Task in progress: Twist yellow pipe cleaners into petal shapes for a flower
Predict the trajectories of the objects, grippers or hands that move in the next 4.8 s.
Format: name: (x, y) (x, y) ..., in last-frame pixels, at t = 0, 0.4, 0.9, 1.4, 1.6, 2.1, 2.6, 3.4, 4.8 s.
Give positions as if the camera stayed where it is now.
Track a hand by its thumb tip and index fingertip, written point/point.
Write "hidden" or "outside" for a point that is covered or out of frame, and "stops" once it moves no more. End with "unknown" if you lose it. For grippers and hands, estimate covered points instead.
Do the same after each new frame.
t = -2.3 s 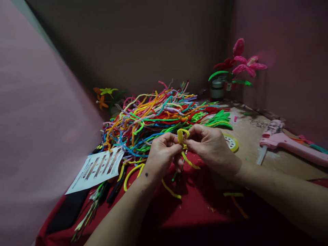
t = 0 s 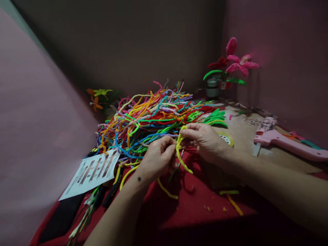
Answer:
left hand: (179, 147)/(179, 151) (183, 145)/(179, 151) (180, 151)/(172, 157) (183, 144)/(183, 148) (184, 145)/(183, 147) (183, 147)/(178, 152) (181, 150)/(176, 154) (181, 144)/(177, 149) (176, 144)/(177, 143)
right hand: (180, 133)/(183, 136) (179, 135)/(184, 137) (179, 136)/(186, 140) (181, 133)/(186, 134) (179, 136)/(183, 138) (178, 136)/(183, 140) (178, 136)/(177, 138) (177, 136)/(181, 143) (179, 137)/(177, 141)

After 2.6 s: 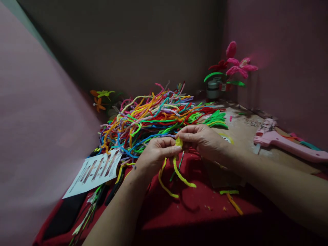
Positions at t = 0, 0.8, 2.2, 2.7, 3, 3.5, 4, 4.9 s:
yellow pipe cleaner petal: (179, 143) (179, 138) (177, 135) (178, 135) (178, 136) (181, 136) (179, 135) (171, 137)
left hand: (182, 149)/(177, 154) (182, 144)/(178, 148) (177, 144)/(178, 143) (181, 142)/(181, 145) (180, 143)/(179, 148) (179, 144)/(180, 146) (178, 143)/(179, 142) (174, 139)/(176, 141)
right hand: (179, 136)/(178, 138) (178, 136)/(182, 143) (180, 137)/(178, 141) (183, 141)/(181, 143) (183, 142)/(182, 147) (183, 142)/(183, 143) (182, 141)/(180, 142) (177, 144)/(177, 145)

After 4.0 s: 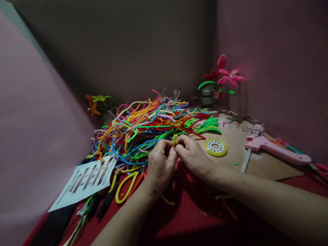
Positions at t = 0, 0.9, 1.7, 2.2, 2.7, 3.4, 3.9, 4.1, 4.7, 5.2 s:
yellow pipe cleaner petal: (175, 141) (168, 143) (172, 142) (170, 146) (170, 144) (171, 146) (170, 144) (170, 147) stops
left hand: (174, 149)/(175, 148) (170, 145)/(172, 147) (177, 149)/(174, 152) (173, 155)/(174, 157) (175, 148)/(174, 148) (173, 149)/(174, 151) (175, 147)/(174, 145) (174, 145)/(174, 145) (170, 152)/(171, 156) (173, 151)/(171, 155)
right hand: (178, 146)/(176, 147) (173, 150)/(173, 151) (174, 149)/(175, 149) (171, 153)/(174, 154) (174, 151)/(175, 154) (174, 152)/(178, 151) (174, 154)/(176, 153) (174, 157)/(175, 157) (172, 162)/(173, 163) (173, 160)/(175, 162)

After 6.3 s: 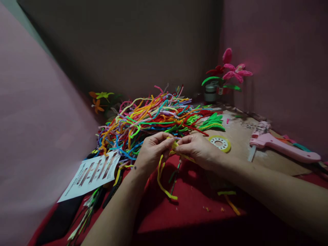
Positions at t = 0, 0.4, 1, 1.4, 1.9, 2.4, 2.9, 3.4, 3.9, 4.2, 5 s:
yellow pipe cleaner petal: (174, 145) (174, 148) (173, 148) (178, 137) (177, 138) (171, 146) (173, 148) (172, 149) (177, 140) (178, 139) (174, 141)
left hand: (174, 139)/(175, 142) (175, 142)/(174, 146) (174, 142)/(175, 143) (178, 143)/(175, 146) (177, 141)/(176, 138) (176, 141)/(175, 144) (173, 138)/(172, 140) (174, 139)/(172, 142) (179, 145)/(175, 149) (179, 147)/(176, 152) (178, 144)/(178, 143)
right hand: (176, 152)/(178, 155) (175, 153)/(178, 155) (174, 153)/(178, 156) (176, 142)/(179, 145) (174, 144)/(182, 149) (174, 154)/(178, 156) (173, 152)/(180, 157) (172, 153)/(181, 159) (176, 147)/(179, 149) (175, 146)/(179, 147) (174, 150)/(179, 154)

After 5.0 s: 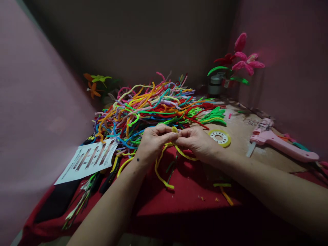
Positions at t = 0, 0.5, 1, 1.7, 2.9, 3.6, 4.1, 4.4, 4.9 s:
yellow pipe cleaner petal: (175, 132) (176, 134) (175, 135) (175, 137) (176, 133) (178, 132) (181, 129) (181, 128) (184, 125)
left hand: (178, 135)/(178, 135) (176, 135)/(177, 136) (175, 138)/(177, 135) (175, 134)/(178, 134) (177, 132)/(175, 131) (174, 139)/(173, 141) (175, 137)/(177, 136) (175, 137)/(176, 138) (184, 135)/(181, 139)
right hand: (174, 142)/(179, 146) (176, 142)/(182, 145) (176, 143)/(181, 146) (174, 145)/(181, 148) (176, 140)/(178, 142) (179, 139)/(183, 143) (178, 135)/(185, 136) (179, 133)/(187, 138) (181, 128)/(181, 130)

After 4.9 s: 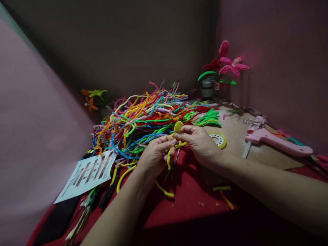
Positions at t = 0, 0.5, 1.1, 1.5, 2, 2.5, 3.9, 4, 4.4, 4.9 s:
yellow pipe cleaner petal: (177, 131) (182, 127) (187, 120) (171, 137) (168, 138) (167, 138) (170, 145) (170, 146) (174, 136) (175, 139)
left hand: (178, 142)/(176, 146) (184, 146)/(180, 153) (187, 157)/(178, 166) (176, 141)/(174, 141) (172, 140)/(173, 141) (171, 141)/(172, 140) (169, 138)/(169, 139) (169, 138)/(169, 141) (170, 138)/(168, 140) (171, 141)/(171, 147)
right hand: (174, 134)/(175, 137) (176, 133)/(179, 134) (181, 126)/(186, 126) (171, 145)/(177, 148) (172, 149)/(175, 152) (172, 150)/(176, 153) (170, 152)/(179, 157) (170, 153)/(178, 158) (172, 141)/(176, 148) (172, 145)/(176, 147)

